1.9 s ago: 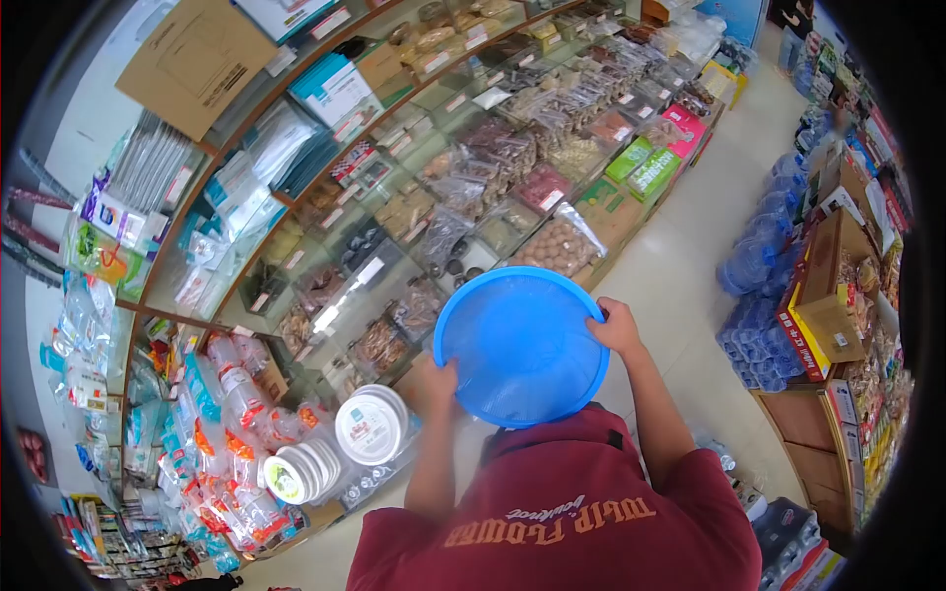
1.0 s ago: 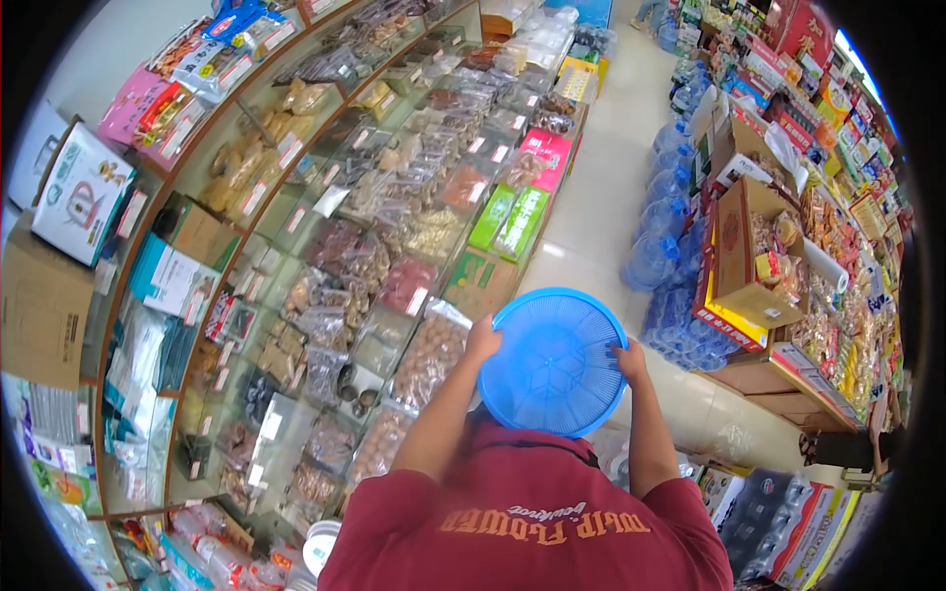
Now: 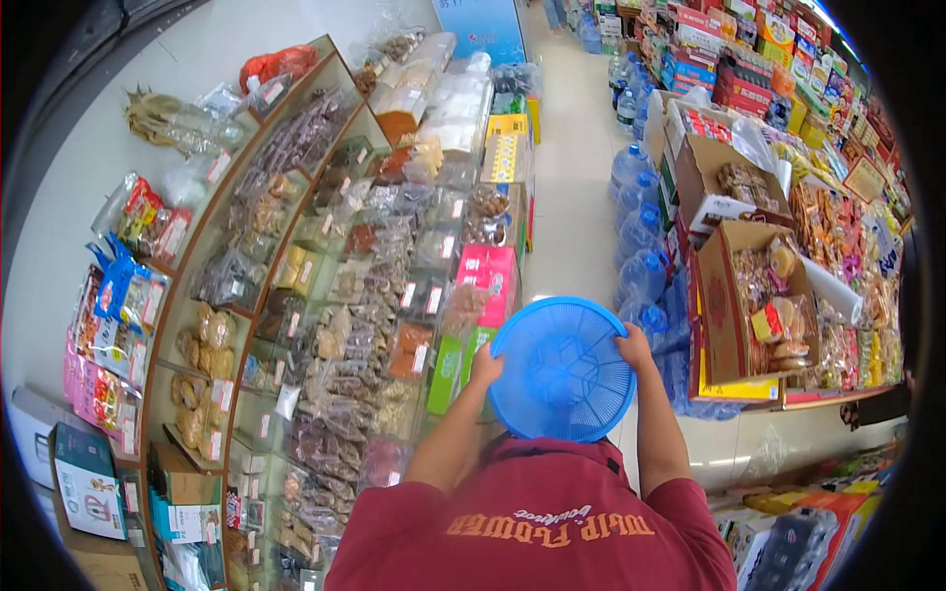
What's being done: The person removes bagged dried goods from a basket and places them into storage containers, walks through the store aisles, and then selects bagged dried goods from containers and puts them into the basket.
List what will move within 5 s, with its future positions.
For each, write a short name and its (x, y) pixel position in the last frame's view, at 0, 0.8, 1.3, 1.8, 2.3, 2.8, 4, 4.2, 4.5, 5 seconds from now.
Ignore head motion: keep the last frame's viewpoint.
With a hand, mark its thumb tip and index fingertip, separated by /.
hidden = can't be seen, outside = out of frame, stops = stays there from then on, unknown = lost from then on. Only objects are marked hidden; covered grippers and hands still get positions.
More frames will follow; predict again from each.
blue plastic basket: (562, 369) (551, 294) (582, 210) (524, 187) (516, 216) (533, 275) (496, 446) (492, 515) (484, 549) (454, 583)
left hand: (503, 354)/(499, 346) (500, 316)/(494, 315) (532, 217)/(527, 214) (497, 220)/(490, 219) (534, 252)/(525, 256) (585, 298)/(579, 306) (584, 425)/(579, 425) (565, 478)/(560, 477) (563, 538)/(556, 539) (629, 479)/(630, 475)
right hand: (616, 338)/(618, 332) (609, 350)/(616, 361) (618, 263)/(627, 274) (581, 209)/(591, 214) (558, 196)/(566, 198) (528, 228)/(520, 238) (500, 393)/(498, 396) (483, 462)/(485, 464) (468, 502)/(469, 501) (446, 548)/(450, 546)

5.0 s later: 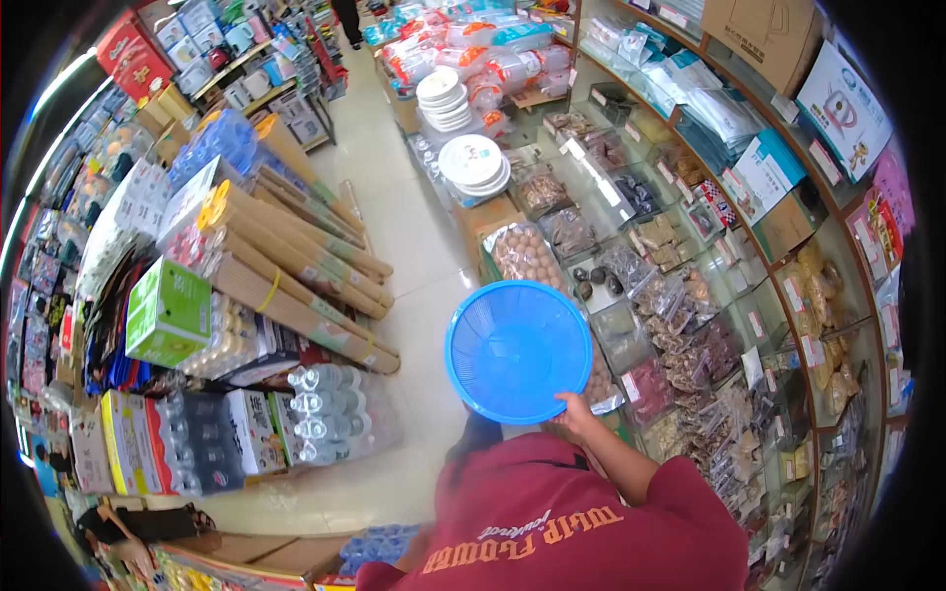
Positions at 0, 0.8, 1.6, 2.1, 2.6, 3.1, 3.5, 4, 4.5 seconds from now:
blue plastic basket: (519, 352) (525, 256) (572, 232) (564, 272) (531, 269) (534, 278) (529, 306) (523, 304) (534, 302)
clear bag of brown dried goods: hidden hidden hidden hidden (536, 163) (541, 184) (519, 308) (501, 310) (510, 299)
left hand: (427, 514)/(428, 515) (426, 366)/(430, 367) (502, 202)/(502, 207) (532, 171)/(525, 169) (535, 171)/(531, 174) (525, 184)/(526, 184) (501, 240)/(511, 233) (456, 244)/(460, 240) (509, 195)/(508, 197)
right hand: (555, 391)/(551, 389) (544, 306)/(547, 302) (559, 274)/(559, 273) (520, 292)/(526, 296) (486, 284)/(494, 290) (496, 309)/(500, 310) (488, 350)/(499, 348) (487, 348)/(492, 347) (488, 330)/(496, 331)

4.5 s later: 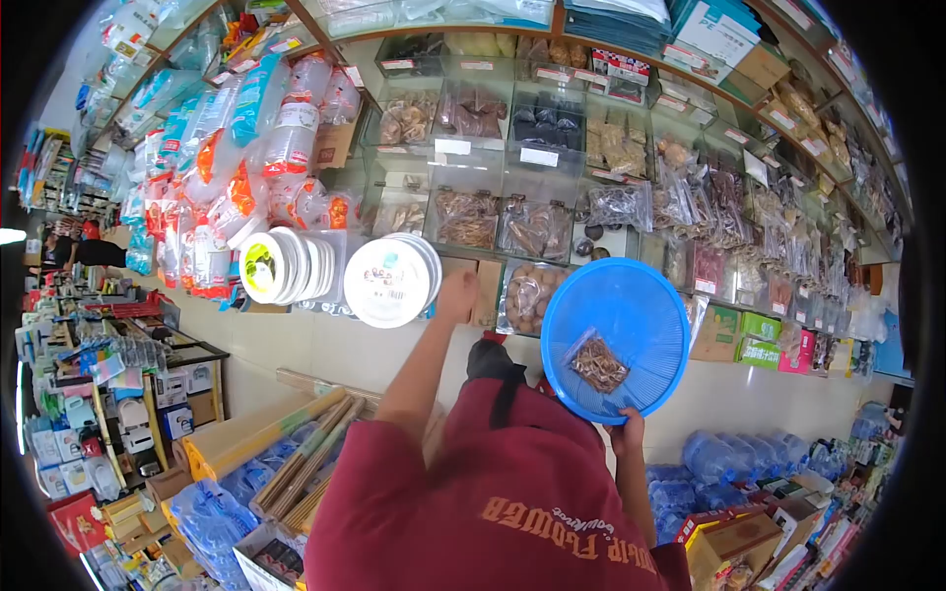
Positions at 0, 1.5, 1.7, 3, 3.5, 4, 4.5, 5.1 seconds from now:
blue plastic basket: (615, 341) (605, 344) (610, 360) (581, 321) (592, 333) (577, 319) stops
clear bag of brown dried goods: (597, 362) (584, 357) (586, 373) (563, 340) (567, 344) (553, 335) stops
clear bag of brown dried goods: hidden (558, 277) (620, 343) (598, 306) (606, 321) (591, 308) (581, 303) (583, 309)
clear bag of brown dried goods: hidden hidden hidden hidden (464, 218) (458, 206) (591, 245) (587, 281)
left hand: (475, 278)/(473, 279) (550, 259)/(552, 253) (607, 317)/(610, 312) (449, 229)/(455, 228) (449, 231)/(453, 230) (479, 212)/(475, 216) (556, 259)/(552, 259) (454, 227)/(454, 229)
right hand: (622, 410)/(620, 397) (583, 417)/(586, 409) (582, 427)/(587, 418) (583, 394)/(587, 381) (577, 404)/(583, 390) (571, 390)/(574, 381) stops

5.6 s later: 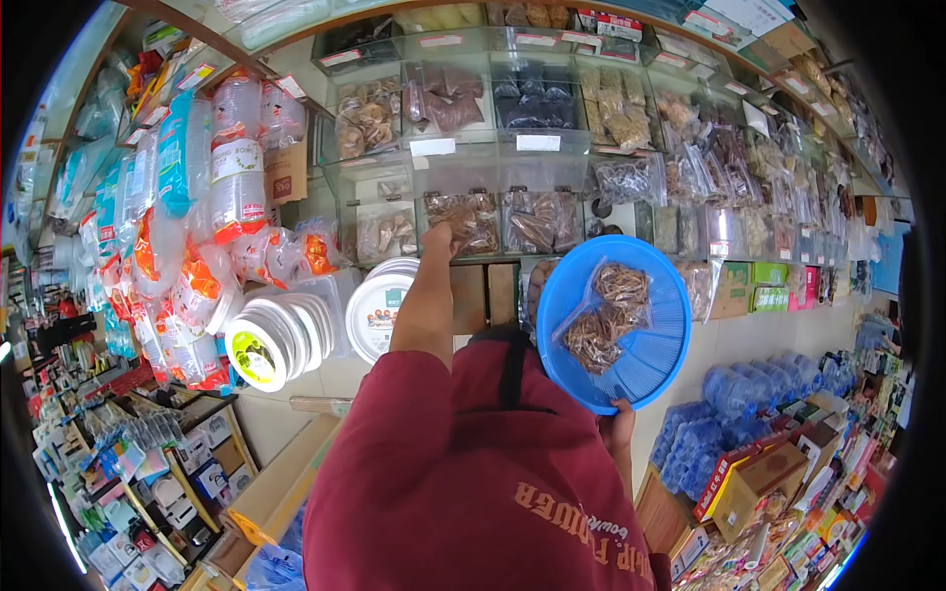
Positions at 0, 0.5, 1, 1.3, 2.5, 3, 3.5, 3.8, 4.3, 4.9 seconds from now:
blue plastic basket: (613, 324) (603, 317) (606, 317) (607, 323) (663, 405) (696, 422) (726, 414) (756, 415) (782, 398) (811, 381)
clear bag of brown dried goods: (590, 341) (581, 334) (586, 337) (587, 343) (647, 417) (682, 436) (714, 426) (748, 419) (775, 400) (805, 385)
clear bag of brown dried goods: (621, 285) (610, 277) (616, 282) (620, 291) (691, 376) (719, 393) (743, 388) (773, 393) (794, 382) (820, 367)
clear bag of brown dried goods: hidden (457, 224) (460, 224) (505, 228) (675, 418) (705, 429) (733, 421) (761, 428) (783, 411) (810, 393)
left hand: (447, 226)/(443, 231) (439, 233)/(441, 231) (454, 220)/(449, 225) (503, 226)/(492, 218) (656, 348)/(660, 323) (685, 384)/(698, 376) (714, 370)/(723, 365) (769, 371)/(771, 369) (806, 362)/(807, 359) (828, 354)/(827, 351)
right hand: (613, 401)/(610, 384) (608, 390)/(606, 375) (608, 394)/(606, 383) (605, 396)/(605, 393) (629, 462)/(631, 458) (670, 473)/(673, 463) (739, 451)/(730, 447) (783, 424)/(767, 430) (795, 412)/(785, 419) (822, 391)/(814, 397)

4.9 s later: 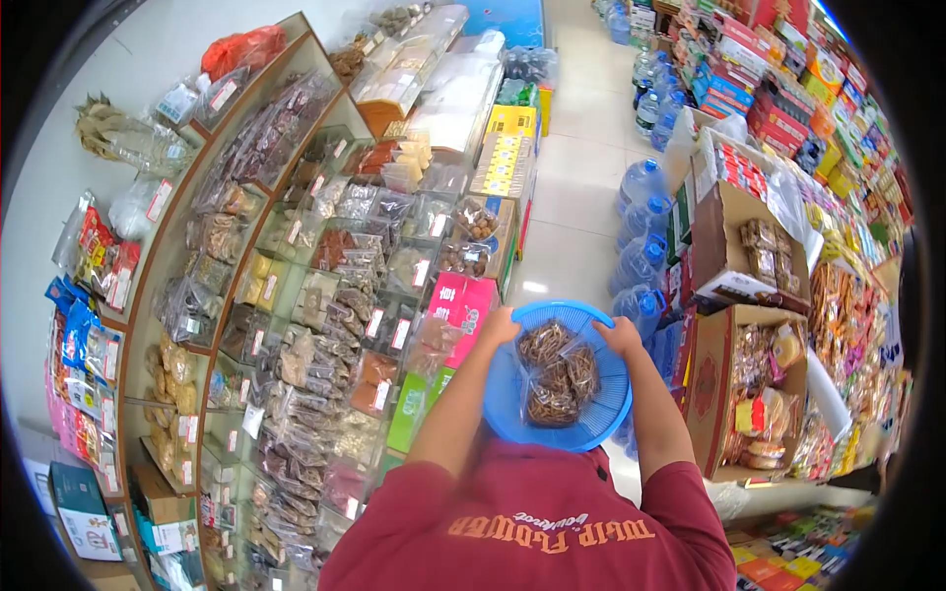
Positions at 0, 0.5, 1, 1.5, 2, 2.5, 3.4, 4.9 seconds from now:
blue plastic basket: (556, 375) (556, 288) (531, 214) (500, 203) (496, 242) (478, 313) (505, 495) outside
clear bag of brown dried goods: (551, 402) (553, 310) (535, 234) (518, 209) (516, 239) (496, 307) (515, 474) outside
clear bag of brown dried goods: (542, 343) (536, 261) (508, 196) (471, 204) (471, 261) (453, 341) (506, 525) outside
clear bag of brown dried goods: (581, 371) (575, 277) (546, 201) (501, 184) (486, 224) (458, 296) (482, 496) outside
left hand: (522, 324)/(522, 319) (507, 246)/(508, 242) (481, 190)/(481, 188) (451, 213)/(442, 218) (462, 280)/(456, 289) (448, 370)/(443, 375) (527, 547)/(527, 549) outside
right hand: (595, 325)/(606, 334) (585, 239)/(593, 244) (547, 169)/(553, 173) (479, 166)/(481, 168) (450, 219)/(451, 220) (417, 293)/(417, 292) (449, 520)/(446, 515) outside

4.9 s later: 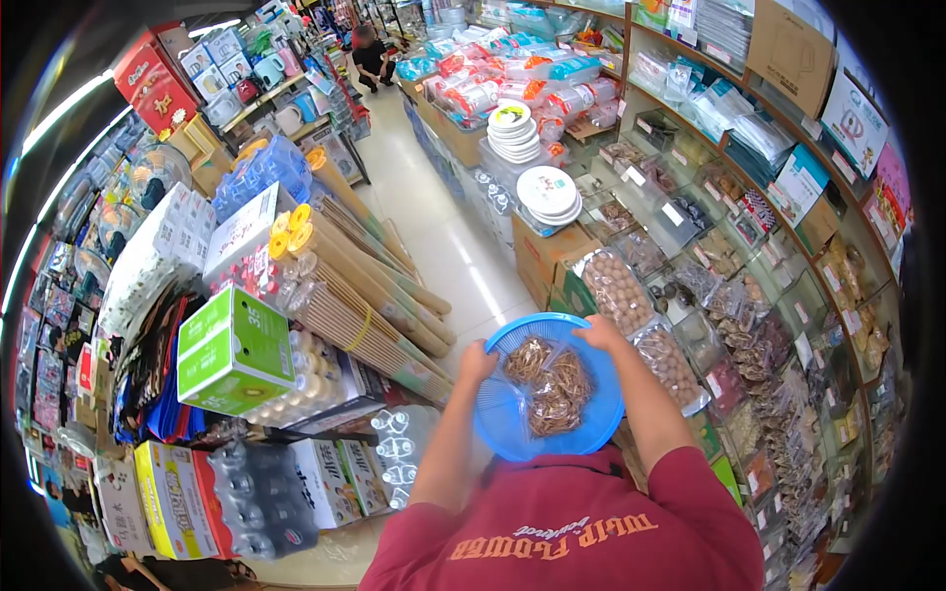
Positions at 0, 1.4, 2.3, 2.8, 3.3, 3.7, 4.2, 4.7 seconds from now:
blue plastic basket: (548, 387) (564, 257) (592, 279) (599, 322) (606, 393) (587, 449) (597, 524) (627, 562)
clear bag of brown dried goods: (551, 412) (556, 274) (573, 286) (576, 319) (585, 383) (571, 431) (593, 505) (623, 544)
clear bag of brown dried goods: (528, 361) (558, 231) (609, 266) (626, 315) (637, 387) (619, 457) (622, 541) (647, 573)
clear bag of brown dried goods: (569, 375) (581, 258) (605, 294) (601, 343) (604, 416) (575, 469) (581, 543) (610, 578)
left hand: (497, 353)/(489, 347) (539, 213)/(536, 209) (608, 246)/(613, 245) (638, 294)/(645, 296) (657, 365)/(664, 365) (648, 444)/(653, 444) (654, 537)/(658, 537) (673, 569)/(675, 570)
right hand: (573, 334)/(580, 332) (599, 232)/(604, 237) (639, 290)/(644, 303) (635, 362)/(633, 376) (636, 440)/(631, 453) (589, 505)/(581, 510) (575, 578)/(567, 579) outside

